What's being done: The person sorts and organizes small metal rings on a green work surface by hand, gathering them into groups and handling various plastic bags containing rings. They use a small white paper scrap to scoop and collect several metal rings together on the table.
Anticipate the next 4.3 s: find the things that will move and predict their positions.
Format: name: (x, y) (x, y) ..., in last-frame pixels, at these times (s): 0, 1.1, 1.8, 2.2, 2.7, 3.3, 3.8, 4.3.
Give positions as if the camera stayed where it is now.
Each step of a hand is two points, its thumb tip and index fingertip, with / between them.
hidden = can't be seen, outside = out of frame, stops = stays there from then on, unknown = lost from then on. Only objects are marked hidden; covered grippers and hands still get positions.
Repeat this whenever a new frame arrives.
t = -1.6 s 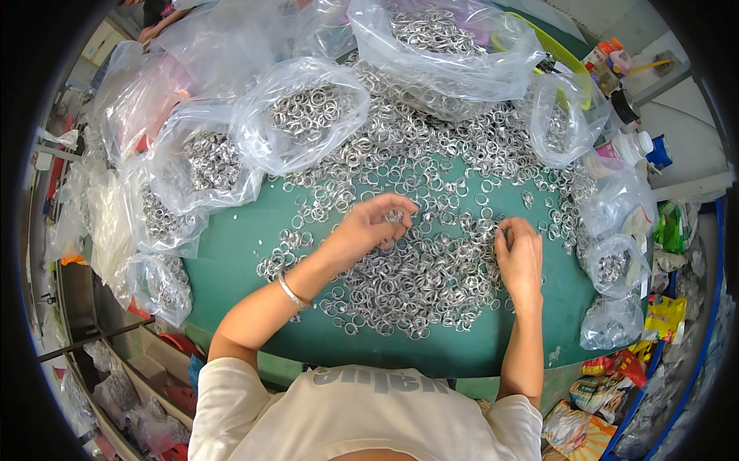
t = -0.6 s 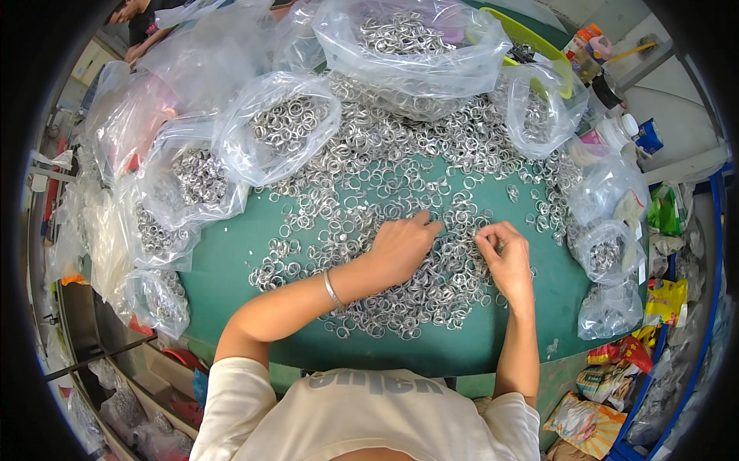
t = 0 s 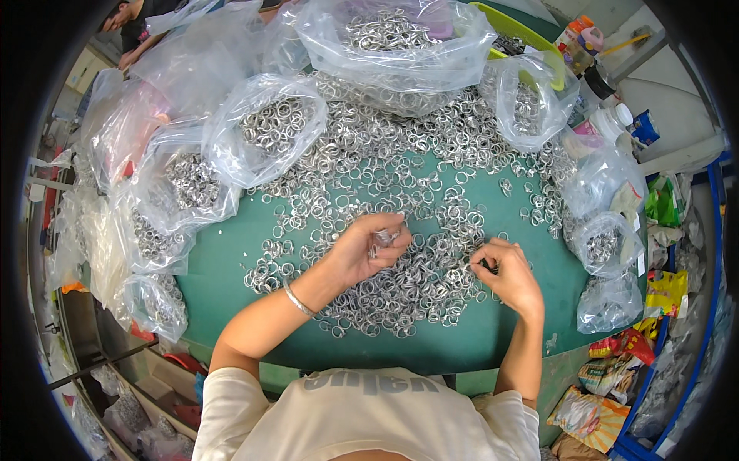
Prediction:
handful of small metal rings: (385, 237) (419, 244) hidden hidden hidden hidden (390, 198) (347, 269)
small bunch of metal rings: (488, 265) (502, 251) (495, 264) hidden hidden hidden hidden (467, 240)
left hand: (395, 215)/(393, 231) (425, 255)/(424, 238) (414, 252)/(418, 244) (426, 209)/(431, 198) (410, 193)/(410, 187) (411, 217)/(410, 209) (392, 176)/(396, 188) (359, 240)/(364, 241)
right hand: (475, 264)/(476, 255) (486, 243)/(487, 241) (505, 240)/(496, 257) (480, 213)/(472, 203) (469, 227)/(473, 234) (447, 204)/(452, 192) (434, 234)/(432, 219) (466, 216)/(460, 223)

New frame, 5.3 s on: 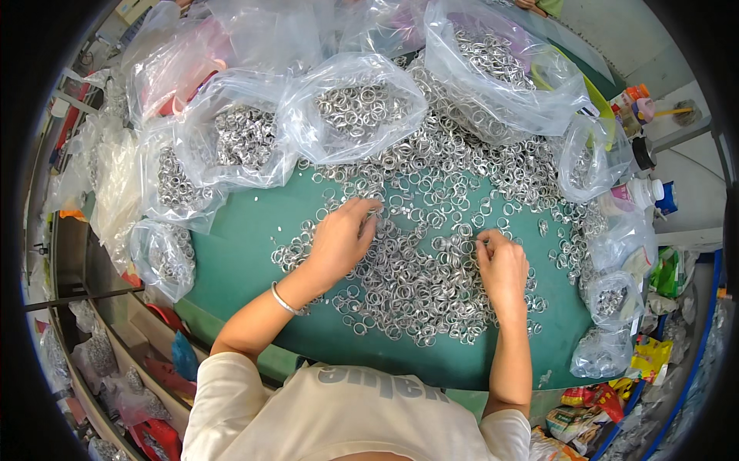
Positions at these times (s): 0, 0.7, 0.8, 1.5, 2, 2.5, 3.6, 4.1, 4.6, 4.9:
handful of small metal rings: hidden hidden hidden (369, 323) (359, 341) (369, 374) (368, 379) (365, 374) (367, 375) (361, 383)
small bunch of metal rings: hidden (475, 258) (466, 270) (460, 295) (456, 314) hidden hidden hidden hidden hidden
left hand: (376, 224)/(380, 214) (408, 260)/(412, 240) (426, 272)/(435, 244) (384, 306)/(396, 307) (377, 335)/(390, 330) (385, 336)/(401, 346) (386, 373)/(393, 373) (382, 367)/(389, 366) (387, 371)/(394, 369) (380, 383)/(391, 381)
right hand: (479, 247)/(481, 239) (453, 256)/(455, 243) (445, 268)/(441, 255) (416, 298)/(418, 281) (431, 301)/(431, 291) (371, 361)/(367, 355) (375, 295)/(372, 269) (447, 279)/(447, 264) (398, 307)/(421, 275) (360, 319)/(360, 292)

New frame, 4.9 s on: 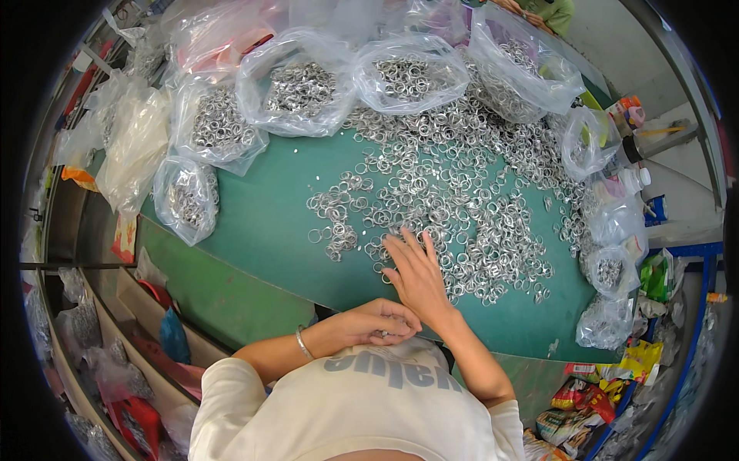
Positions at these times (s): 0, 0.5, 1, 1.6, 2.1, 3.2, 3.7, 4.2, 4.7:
handful of small metal rings: (387, 335) (399, 322) (398, 313) (397, 311) (397, 306) (380, 294) (358, 286) (327, 275) (281, 255)
left hand: (408, 333)/(417, 333) (414, 310)/(420, 318) (417, 299)/(428, 294) (413, 298)/(423, 298) (411, 287)/(421, 297) (391, 275)/(400, 286) outside outside (255, 219)/(276, 211)
right hand: (385, 273)/(388, 245) (469, 239)/(473, 233) (443, 252)/(449, 236) (459, 254)/(462, 247) (441, 253)/(444, 249) (430, 269)/(428, 258) (426, 278)/(423, 271) (434, 292)/(433, 283) (473, 284)/(471, 278)

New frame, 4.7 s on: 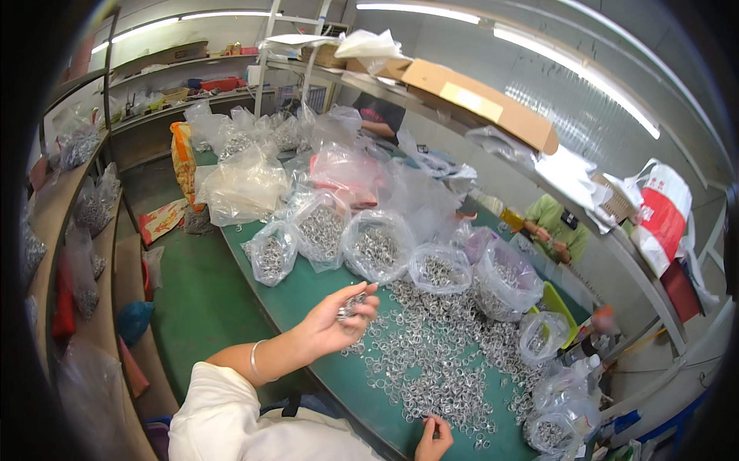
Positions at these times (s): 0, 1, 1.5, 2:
left hand: (352, 281)/(364, 284) (375, 238)/(368, 227) (364, 393)/(375, 380) (369, 392)/(382, 383)
right hand: (428, 420)/(427, 416) (444, 413)/(444, 409) (391, 415)/(400, 403) (414, 422)/(419, 415)

